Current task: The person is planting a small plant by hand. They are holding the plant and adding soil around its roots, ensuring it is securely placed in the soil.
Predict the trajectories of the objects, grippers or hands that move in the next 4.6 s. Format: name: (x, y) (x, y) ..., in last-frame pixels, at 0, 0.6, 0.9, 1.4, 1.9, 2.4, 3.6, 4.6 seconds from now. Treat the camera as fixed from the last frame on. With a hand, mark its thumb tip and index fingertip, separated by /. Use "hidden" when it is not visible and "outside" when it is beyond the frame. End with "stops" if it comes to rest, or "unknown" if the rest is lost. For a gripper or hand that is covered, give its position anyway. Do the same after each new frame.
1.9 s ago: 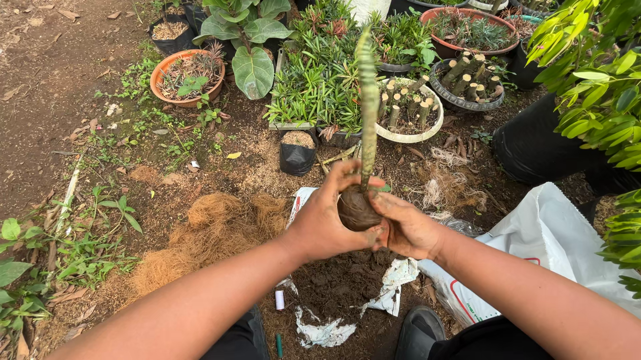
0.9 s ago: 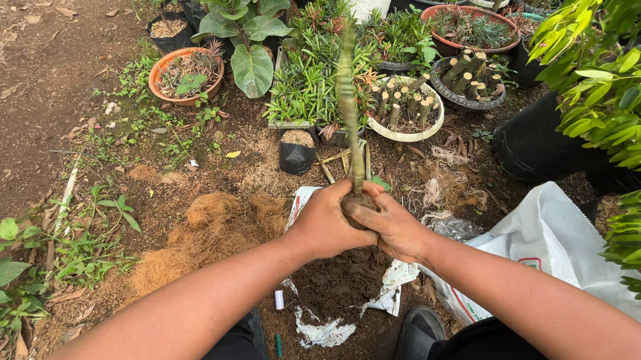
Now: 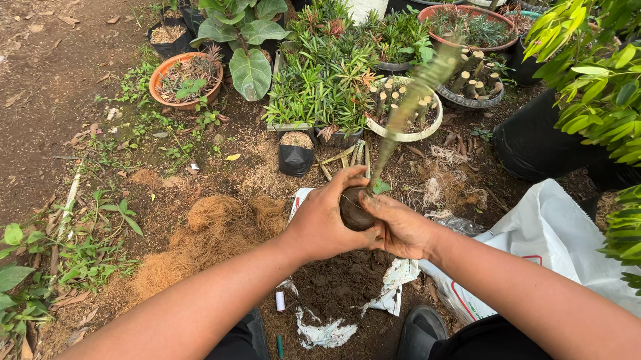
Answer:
snake plant with soil root ball: (365, 195) (357, 200) (366, 206) (357, 190) (359, 187) (346, 187) (356, 190) (334, 185)
left hand: (375, 237)/(361, 169) (375, 249)/(380, 199) (375, 255)/(381, 209) (372, 236)/(372, 192) (380, 234)/(371, 181) (372, 232)/(372, 188) (373, 225)/(373, 194) (358, 215)/(351, 189)
right hand: (364, 196)/(348, 203) (358, 211)/(346, 204) (379, 206)/(358, 203) (371, 196)/(355, 190) (361, 192)/(347, 193) (359, 198)/(345, 207) (397, 249)/(355, 234) (345, 248)/(351, 228)

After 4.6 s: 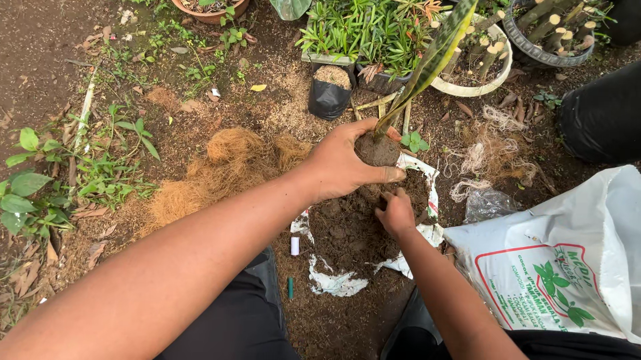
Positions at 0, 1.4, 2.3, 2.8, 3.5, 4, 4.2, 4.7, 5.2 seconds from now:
snake plant with soil root ball: (379, 137) (386, 133) (403, 144) (399, 154) (399, 154) (401, 165) (405, 177) (375, 166) (379, 140)
handful of dark moist soil: hidden (428, 167) (453, 150) (462, 161) (462, 157) (447, 172) (454, 179) (485, 172) hidden
left hand: (401, 176)/(396, 144) (394, 170)/(391, 131) (379, 111)/(411, 132) (413, 170)/(418, 158) (396, 135)/(420, 158) (413, 185)/(417, 170) (411, 202)/(425, 176) (384, 194)/(384, 186) (388, 177)/(395, 138)
right hand: (369, 205)/(377, 185) (414, 179)/(403, 174) (434, 163)/(478, 157) (434, 180)/(447, 165) (439, 174)/(433, 156) (426, 190)/(418, 175) (432, 203)/(425, 188) (463, 194)/(459, 185) (432, 162)/(405, 153)

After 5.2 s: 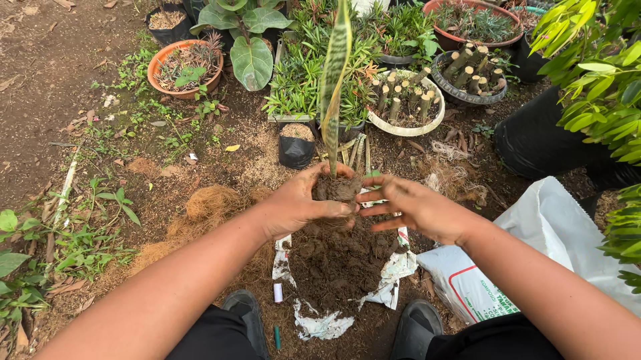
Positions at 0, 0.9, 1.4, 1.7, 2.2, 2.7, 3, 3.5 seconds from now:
snake plant with soil root ball: (335, 180) (343, 201) (349, 193) (356, 191) (352, 179) (353, 178) (362, 183) (356, 174)
left hand: (344, 210)/(349, 177) (344, 226)/(362, 193) (370, 243)/(390, 192) (369, 241)/(385, 188) (372, 225)/(377, 194) (369, 219)/(359, 188) (373, 236)/(375, 167) (371, 220)/(367, 184)
right hand: (383, 193)/(364, 189) (361, 197)/(332, 208) (366, 193)/(342, 199) (360, 199)/(340, 203) (366, 189)/(345, 189) (348, 193)/(342, 202) (363, 199)/(353, 199) (364, 188)/(346, 196)

